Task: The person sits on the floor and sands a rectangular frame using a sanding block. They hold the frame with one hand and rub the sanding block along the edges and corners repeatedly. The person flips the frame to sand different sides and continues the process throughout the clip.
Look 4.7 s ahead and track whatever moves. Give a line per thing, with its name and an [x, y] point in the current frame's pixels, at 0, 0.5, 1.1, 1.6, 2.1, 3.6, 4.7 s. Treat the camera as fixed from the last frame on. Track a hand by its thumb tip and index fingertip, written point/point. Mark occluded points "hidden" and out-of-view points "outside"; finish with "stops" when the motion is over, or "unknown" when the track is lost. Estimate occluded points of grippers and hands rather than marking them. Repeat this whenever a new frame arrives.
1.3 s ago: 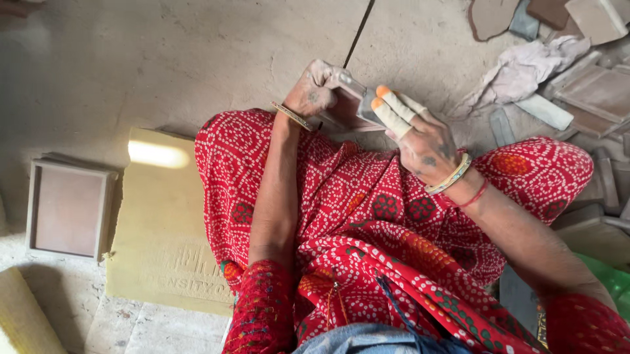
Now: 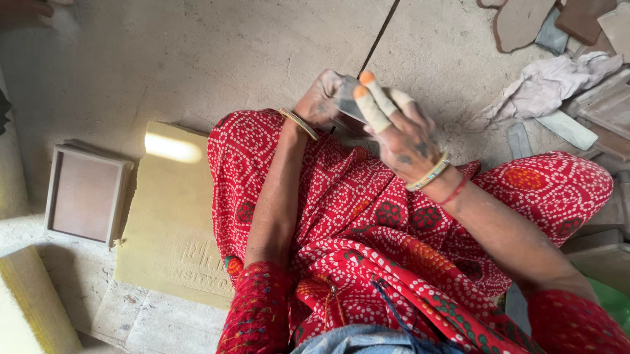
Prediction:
brown rectangular frame: [349, 114] [354, 114] [357, 114] [356, 110] [354, 111] [352, 106] [367, 95]
gray sanding block: [353, 98] [361, 103] [371, 112] [380, 110] [356, 97] [387, 97] [466, 84]
left hand: [349, 86]/[355, 91] [346, 94]/[353, 104] [351, 101]/[355, 101] [341, 91]/[344, 90] [351, 94]/[357, 97] [327, 91]/[328, 86] [339, 114]/[345, 109]
right hand: [367, 124]/[363, 97] [374, 124]/[369, 95] [380, 136]/[372, 104] [392, 135]/[388, 109] [375, 126]/[369, 98] [398, 121]/[398, 106] [463, 99]/[473, 82]

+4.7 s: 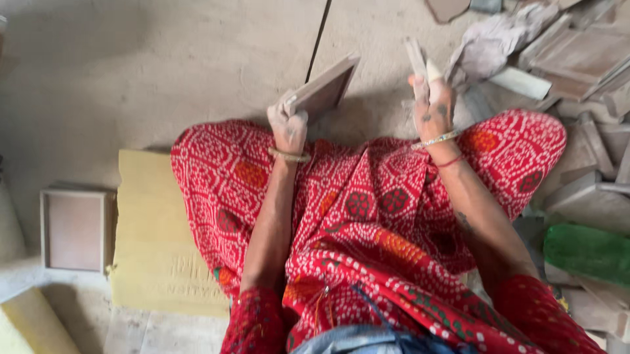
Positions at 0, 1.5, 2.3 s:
brown rectangular frame: [323, 88] [350, 85] [336, 97]
gray sanding block: [415, 59] [361, 23] [356, 62]
left hand: [301, 112]/[305, 107] [344, 124]/[339, 76] [314, 111]/[328, 85]
right hand: [416, 74]/[422, 56] [374, 77]/[371, 63] [371, 91]/[369, 50]

